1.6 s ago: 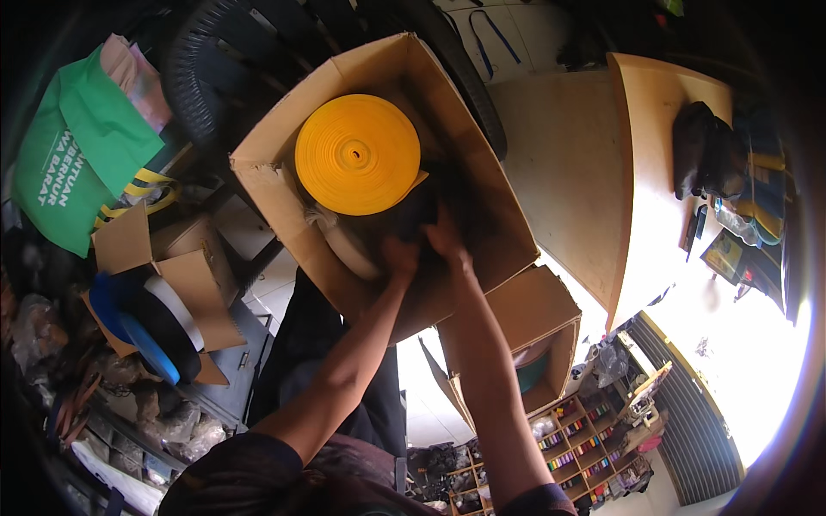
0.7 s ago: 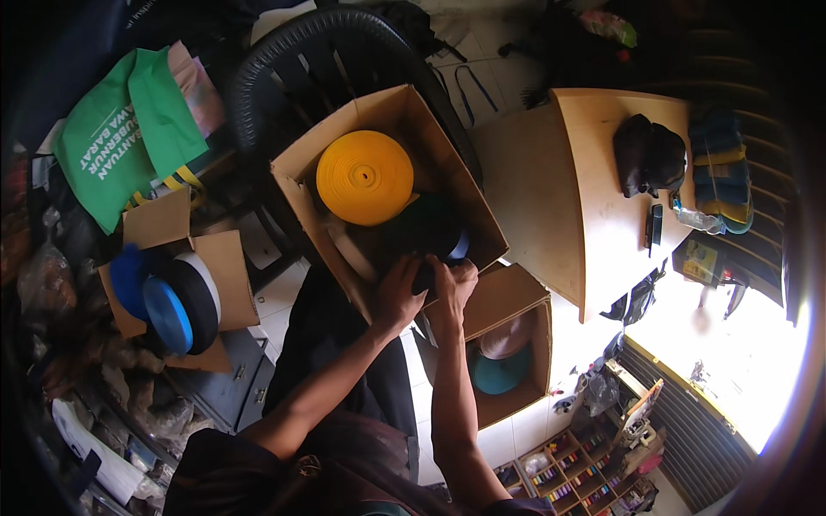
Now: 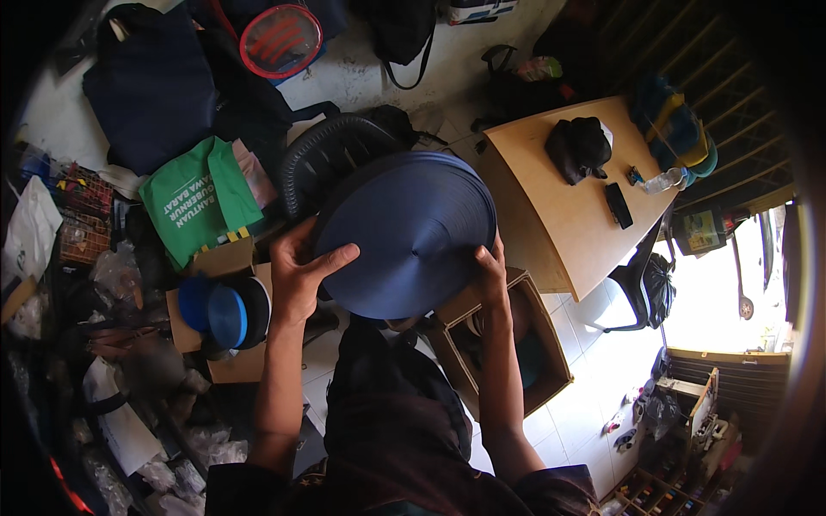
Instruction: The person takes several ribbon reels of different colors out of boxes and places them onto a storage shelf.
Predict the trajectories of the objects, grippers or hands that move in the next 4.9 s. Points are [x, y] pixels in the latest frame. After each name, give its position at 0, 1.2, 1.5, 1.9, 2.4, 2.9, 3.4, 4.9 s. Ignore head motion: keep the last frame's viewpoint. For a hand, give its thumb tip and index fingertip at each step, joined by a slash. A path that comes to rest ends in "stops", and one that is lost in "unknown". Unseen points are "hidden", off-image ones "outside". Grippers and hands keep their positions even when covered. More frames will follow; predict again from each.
navy blue ribbon reel: [408, 237] [148, 474] [125, 505] hidden hidden hidden hidden hidden
left hand: [357, 247]/[350, 221] [114, 499]/[101, 467] outside/[123, 512] unknown
right hand: [475, 250]/[474, 206] [150, 430]/[125, 370] [160, 497]/[132, 446] outside unknown

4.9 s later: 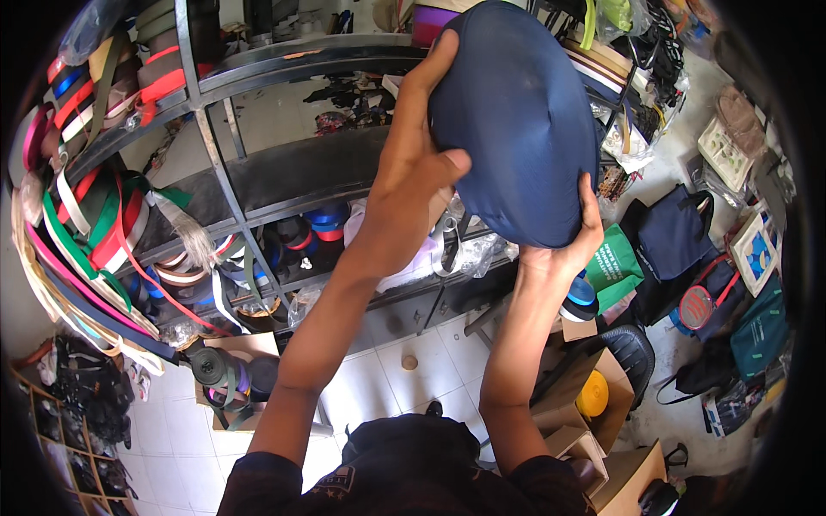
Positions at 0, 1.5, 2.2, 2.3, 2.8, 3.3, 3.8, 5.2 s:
navy blue ribbon reel: [514, 126] [504, 146] [491, 85] [487, 66] outside outside outside outside
left hand: [452, 145]/[446, 37] [487, 263]/[514, 271] [498, 164]/[555, 182] [489, 145]/[543, 153] [476, 1]/[523, 2] outside outside outside
right hand: [589, 176]/[573, 156] [569, 195]/[543, 174] [570, 77]/[548, 75] [564, 50]/[543, 47] outside outside outside outside

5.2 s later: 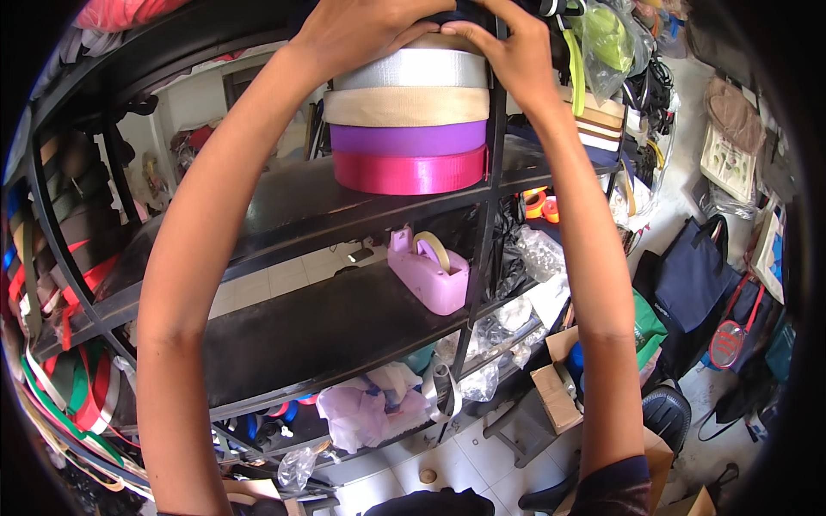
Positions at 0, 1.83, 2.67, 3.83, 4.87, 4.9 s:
navy blue ribbon reel: [432, 10] [404, 18] hidden hidden hidden hidden
left hand: [443, 22]/outside [308, 29]/[324, 38] [507, 430]/[497, 438] [585, 513]/[580, 515] [593, 499]/[595, 499] [593, 499]/[595, 499]
right hand: [451, 26]/outside [510, 46]/[512, 26] [507, 441]/[504, 439] outside [611, 480]/[602, 489] [611, 480]/[603, 489]

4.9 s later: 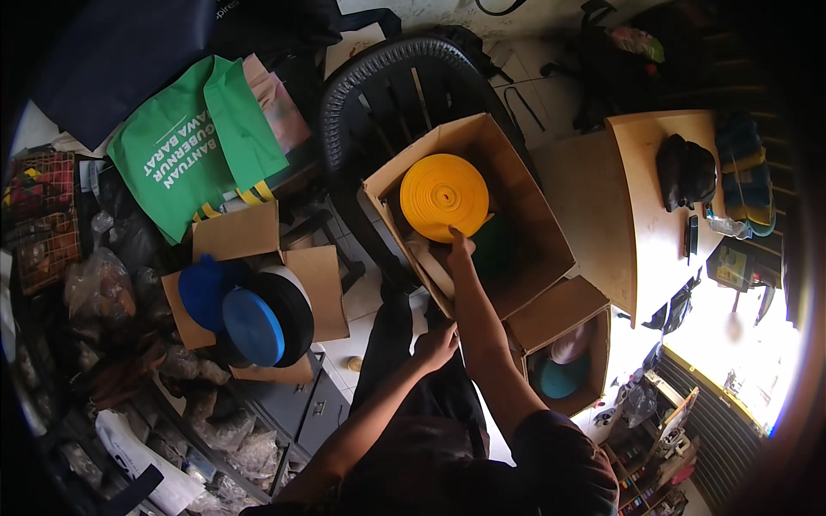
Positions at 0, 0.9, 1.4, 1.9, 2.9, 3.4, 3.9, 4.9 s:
yellow ribbon reel: [444, 197] [435, 209] [537, 350] hidden hidden hidden hidden hidden
left hand: [456, 335]/[458, 326] [461, 332]/[465, 326] [388, 318]/[430, 288] unknown
right hand: [447, 224]/[453, 230] [447, 203]/[461, 183] [591, 341]/[604, 284] outside unknown

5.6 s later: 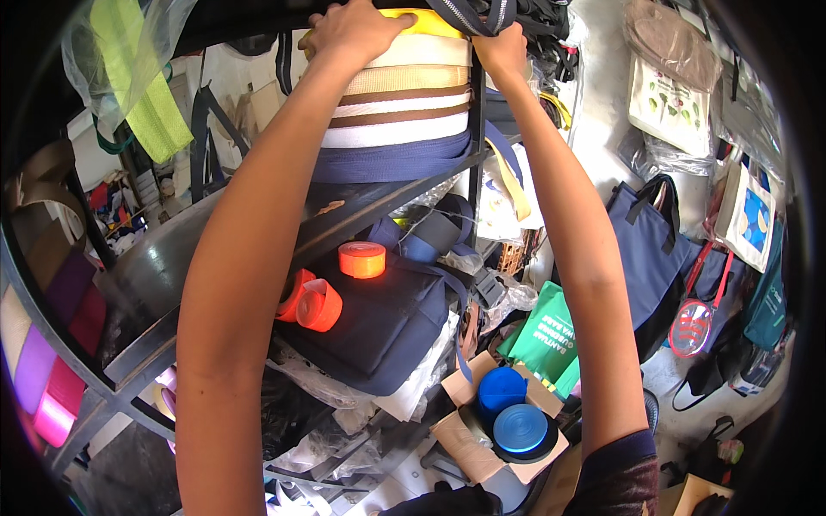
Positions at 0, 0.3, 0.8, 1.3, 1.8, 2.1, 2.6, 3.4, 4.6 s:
yellow ribbon reel: [426, 23] [426, 23] [374, 19] [374, 28] [388, 32] stops
left hand: [410, 18]/[361, 5] [425, 24]/[372, 3] outside/[291, 8] [316, 5]/[296, 32] [442, 53]/[381, 30] [593, 306]/[581, 301] [551, 447]/[551, 443] outside outside
right hand: [464, 32]/[491, 23] [463, 25]/[486, 19] [412, 10]/[422, 3] [409, 20]/[435, 9] [434, 121]/[457, 85] [505, 300]/[515, 281] [538, 478]/[539, 475] outside outside

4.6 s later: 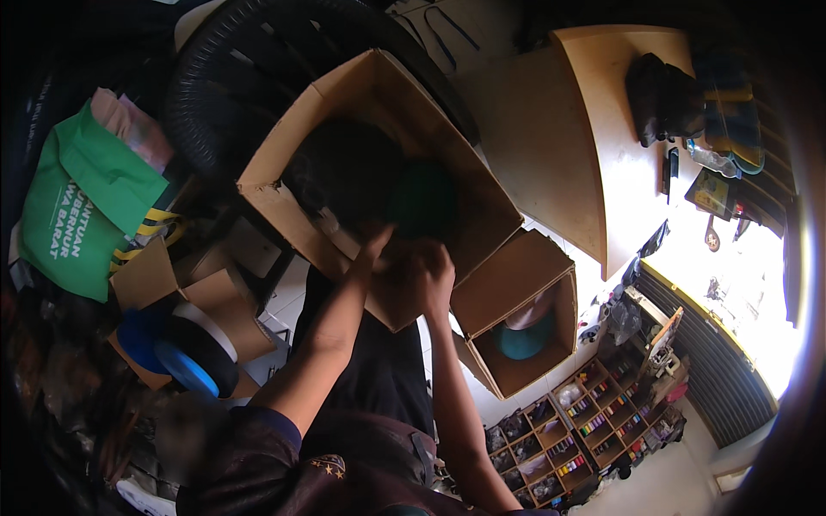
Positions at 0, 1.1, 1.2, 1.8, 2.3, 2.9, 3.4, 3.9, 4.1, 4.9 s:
green ribbon reel: [421, 200] [426, 187] [431, 189] [477, 455] hidden outside hidden hidden hidden outside
left hand: [396, 224]/[389, 219] [417, 215]/[407, 214] [421, 224]/[412, 224] [421, 442]/[394, 439] unknown
right hand: [418, 256]/[423, 245] [420, 203]/[436, 186] [432, 207]/[451, 188] [510, 426]/[512, 450] unknown

